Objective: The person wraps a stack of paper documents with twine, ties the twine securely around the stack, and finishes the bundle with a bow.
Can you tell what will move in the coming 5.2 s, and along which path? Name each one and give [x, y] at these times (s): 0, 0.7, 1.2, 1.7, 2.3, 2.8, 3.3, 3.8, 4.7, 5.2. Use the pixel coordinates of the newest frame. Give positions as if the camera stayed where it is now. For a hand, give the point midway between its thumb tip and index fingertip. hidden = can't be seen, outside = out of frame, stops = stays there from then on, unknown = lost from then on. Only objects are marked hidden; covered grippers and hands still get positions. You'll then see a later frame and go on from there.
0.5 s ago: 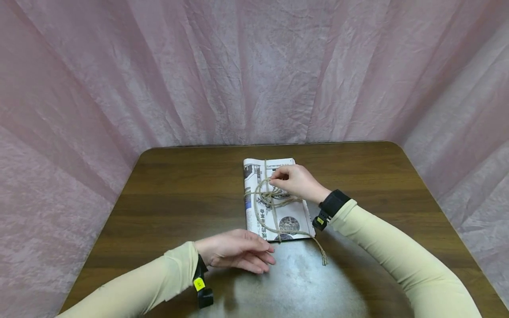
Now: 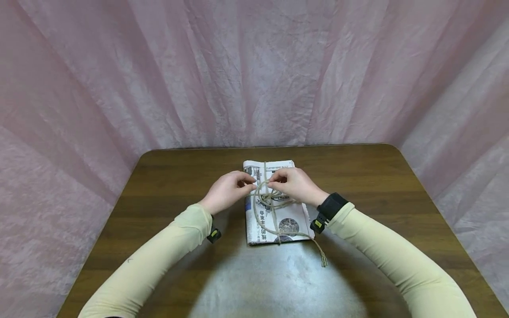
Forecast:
left hand: [253, 184] [261, 183] [258, 184] [257, 186] [251, 191] [251, 195] [251, 198] [251, 198] [248, 197] [246, 197]
right hand: [266, 185] [272, 181] [282, 228] [283, 225] [294, 186] [284, 174] [287, 177] [283, 197] [282, 198] [276, 187]

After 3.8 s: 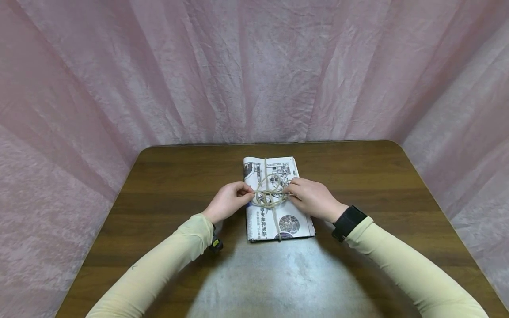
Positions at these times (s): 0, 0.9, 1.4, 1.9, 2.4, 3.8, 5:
left hand: [252, 195] [249, 195] [246, 195] [245, 196] [239, 197] [234, 200] [254, 173]
right hand: [284, 194] [282, 195] [276, 185] stops

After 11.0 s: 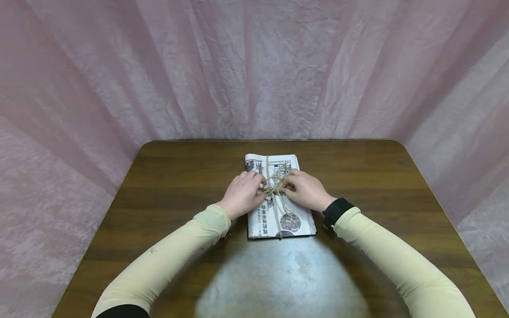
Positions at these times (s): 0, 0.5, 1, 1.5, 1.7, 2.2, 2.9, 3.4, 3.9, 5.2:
left hand: [263, 190] [269, 190] [268, 190] [267, 190] [267, 191] [265, 185] [269, 192] [269, 192] [254, 189] [247, 205]
right hand: [281, 190] [285, 191] [292, 197] [311, 203] [313, 205] [296, 201] [281, 213] [276, 232] [288, 174] [293, 173]

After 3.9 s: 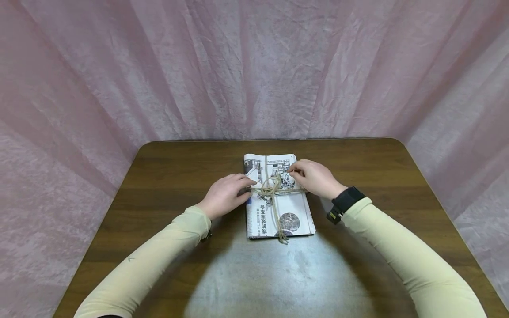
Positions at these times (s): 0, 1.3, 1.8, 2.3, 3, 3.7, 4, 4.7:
left hand: [253, 189] [246, 205] [241, 208] [248, 184] [272, 187] stops
right hand: [286, 174] [292, 173] [296, 173] [294, 172] [284, 191] [300, 192] [307, 191] [270, 214]

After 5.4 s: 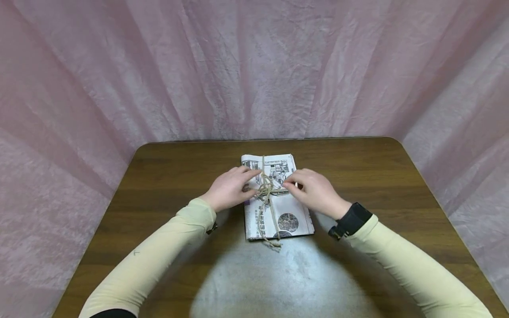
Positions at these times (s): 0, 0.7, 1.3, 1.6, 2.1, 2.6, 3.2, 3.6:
left hand: [257, 182] [248, 195] [245, 197] [244, 203] [240, 202] [239, 194] [246, 178] [242, 182]
right hand: [280, 187] [261, 176] [280, 175] [289, 174] [293, 175] [293, 174] [290, 165] [292, 172]

